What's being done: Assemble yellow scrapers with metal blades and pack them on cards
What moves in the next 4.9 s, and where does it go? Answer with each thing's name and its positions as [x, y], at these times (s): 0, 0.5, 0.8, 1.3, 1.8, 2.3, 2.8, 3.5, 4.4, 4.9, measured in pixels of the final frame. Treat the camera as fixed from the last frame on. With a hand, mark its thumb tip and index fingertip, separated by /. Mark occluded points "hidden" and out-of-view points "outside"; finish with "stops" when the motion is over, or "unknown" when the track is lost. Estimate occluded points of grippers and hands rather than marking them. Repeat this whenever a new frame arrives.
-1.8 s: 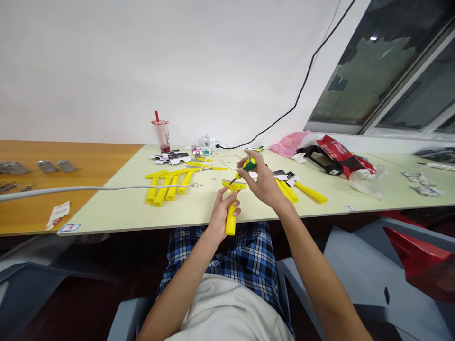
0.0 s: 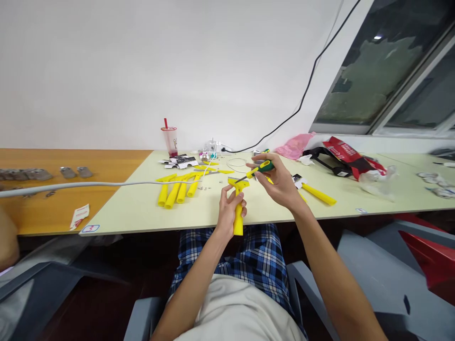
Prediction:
yellow scraper with metal blade: [239, 205] [239, 204] [241, 206] [237, 205] [231, 200] [205, 188] [187, 183] [220, 197] [233, 203] [233, 203]
green and yellow screwdriver: [257, 170] [254, 170] [254, 171] [249, 174] [258, 166] [242, 174] [230, 185] [256, 165] [258, 171] [258, 171]
left hand: [248, 193]/[235, 187] [247, 193]/[234, 188] [249, 193]/[236, 189] [245, 191]/[232, 186] [238, 188]/[226, 185] [210, 182]/[197, 175] [191, 177]/[178, 171] [224, 185]/[213, 182] [235, 190]/[226, 188] [235, 189]/[226, 188]
right hand: [255, 172]/[255, 160] [250, 171]/[256, 162] [253, 171]/[253, 159] [252, 177]/[248, 166] [262, 170]/[262, 158] [243, 174]/[249, 171] [228, 185]/[234, 182] [258, 164]/[264, 159] [256, 170]/[261, 163] [256, 170]/[260, 164]

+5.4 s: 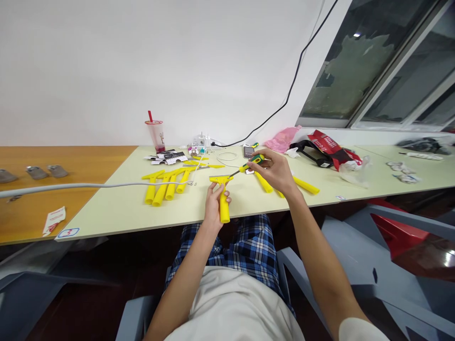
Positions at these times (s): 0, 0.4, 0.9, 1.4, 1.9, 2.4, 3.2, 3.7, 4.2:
right hand: [246, 164]/[251, 157] [246, 164]/[250, 157] [247, 160]/[252, 157] [252, 155]/[257, 155] [252, 157]/[256, 155] stops

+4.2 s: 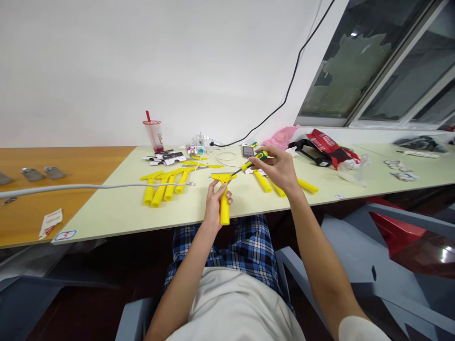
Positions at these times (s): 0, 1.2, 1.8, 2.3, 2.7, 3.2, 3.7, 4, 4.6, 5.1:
yellow scraper with metal blade: [225, 197] [226, 199] [224, 198] [227, 199] [225, 199] [226, 199] [225, 199] [223, 198] [226, 199] [234, 180]
green and yellow screwdriver: [252, 162] [251, 165] [250, 164] [252, 165] [250, 163] [252, 164] [251, 164] [248, 164] [253, 163] [271, 142]
left hand: [229, 183]/[219, 178] [232, 185]/[221, 180] [232, 184]/[221, 180] [234, 185]/[224, 180] [233, 184]/[222, 180] [233, 184]/[223, 180] [233, 185]/[223, 180] [231, 185]/[221, 180] [233, 186]/[223, 182] [240, 165]/[228, 163]
right hand: [250, 159]/[254, 153] [248, 162]/[248, 157] [249, 165]/[250, 160] [247, 164]/[252, 157] [244, 166]/[249, 153] [244, 165]/[250, 154] [244, 166]/[250, 154] [245, 169]/[249, 155] [240, 160]/[258, 154] [262, 138]/[283, 123]

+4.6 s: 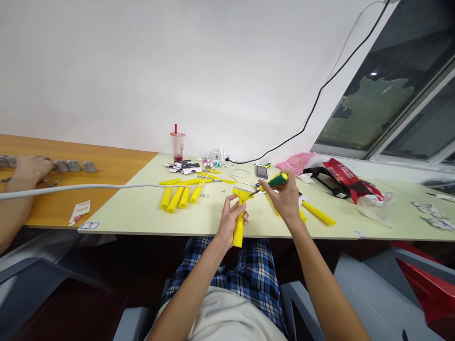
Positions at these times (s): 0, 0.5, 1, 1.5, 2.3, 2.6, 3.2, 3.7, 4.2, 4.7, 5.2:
yellow scraper with metal blade: [240, 216] [251, 198] [239, 144] [226, 140] [228, 173] [228, 184] [229, 183] [239, 185] [250, 164] [268, 137] [310, 126]
green and yellow screwdriver: [271, 185] [292, 168] [260, 183] [257, 181] [259, 167] [252, 166] [260, 163] [259, 168] [280, 160] [315, 145] [378, 139]
black and white folding packaging card: hidden hidden hidden hidden hidden hidden hidden hidden hidden [187, 157] [193, 141]
left hand: [249, 204]/[238, 198] [259, 185]/[246, 181] [243, 142]/[237, 130] [230, 133]/[228, 130] [233, 164]/[225, 164] [234, 171]/[225, 175] [237, 174]/[231, 173] [193, 163]/[190, 168] [190, 174]/[187, 169] [179, 153]/[174, 156] [186, 137]/[183, 136]
right hand: [259, 180]/[276, 177] [284, 163]/[306, 151] [257, 182]/[258, 181] [253, 182]/[254, 183] [255, 166]/[254, 166] [243, 163]/[245, 168] [243, 160]/[249, 166] [246, 164]/[254, 168] [268, 151]/[274, 161] [296, 132]/[305, 146] [359, 114]/[357, 141]

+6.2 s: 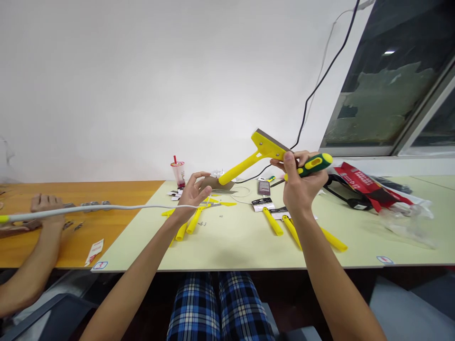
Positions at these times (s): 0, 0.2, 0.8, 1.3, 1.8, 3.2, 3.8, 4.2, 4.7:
yellow scraper with metal blade: [255, 157] [254, 164] [248, 171] [245, 188] [245, 183] [230, 245] [218, 252] [223, 258] [226, 258]
green and yellow screwdriver: [307, 168] [309, 175] [293, 183] [269, 211] [277, 200] [276, 224] [265, 241] [269, 245] [275, 234]
black and white folding packaging card: [215, 183] [215, 182] [217, 183] [227, 186] [228, 192] [235, 232] [214, 242] [223, 241] [232, 231]
left hand: [212, 187]/[209, 175] [215, 190]/[209, 171] [225, 191]/[218, 171] [234, 182]/[226, 169] [232, 185]/[223, 178] [237, 242]/[235, 238] [223, 248]/[221, 257] [227, 247]/[232, 264] [216, 238]/[234, 246]
right hand: [287, 153]/[299, 168] [285, 159]/[297, 173] [273, 170]/[283, 183] [258, 199]/[268, 206] [260, 188]/[272, 198] [248, 224]/[262, 230] [239, 241]/[253, 246] [240, 242]/[260, 251] [245, 232]/[264, 242]

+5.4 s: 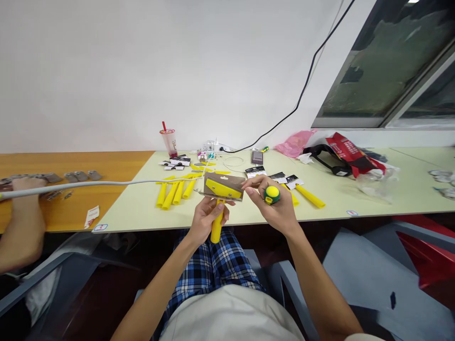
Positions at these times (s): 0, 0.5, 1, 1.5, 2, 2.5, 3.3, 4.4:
yellow scraper with metal blade: [220, 207] [223, 221] [224, 228] [227, 231] [254, 192] [254, 188] stops
green and yellow screwdriver: [272, 195] [266, 197] [262, 209] [261, 191] [263, 158] [249, 165] [212, 194] hidden
black and white folding packaging card: [224, 187] [234, 198] [225, 205] [232, 200] [250, 170] [251, 175] stops
yellow scraper handle without blade: [190, 187] [190, 187] [190, 187] [190, 187] [190, 187] [190, 187] [190, 187] [221, 180]
left hand: [224, 202]/[225, 195] [225, 208]/[230, 213] [229, 210]/[238, 235] [231, 210]/[236, 232] [235, 214]/[233, 217] [170, 196]/[175, 193] [183, 192]/[181, 186] [216, 184]/[221, 183]
right hand: [249, 189]/[262, 200] [245, 202]/[252, 201] [241, 213]/[249, 213] [239, 196]/[245, 194] [256, 164]/[260, 165] [249, 169]/[246, 167] [208, 197]/[207, 192] [211, 200]/[208, 191]

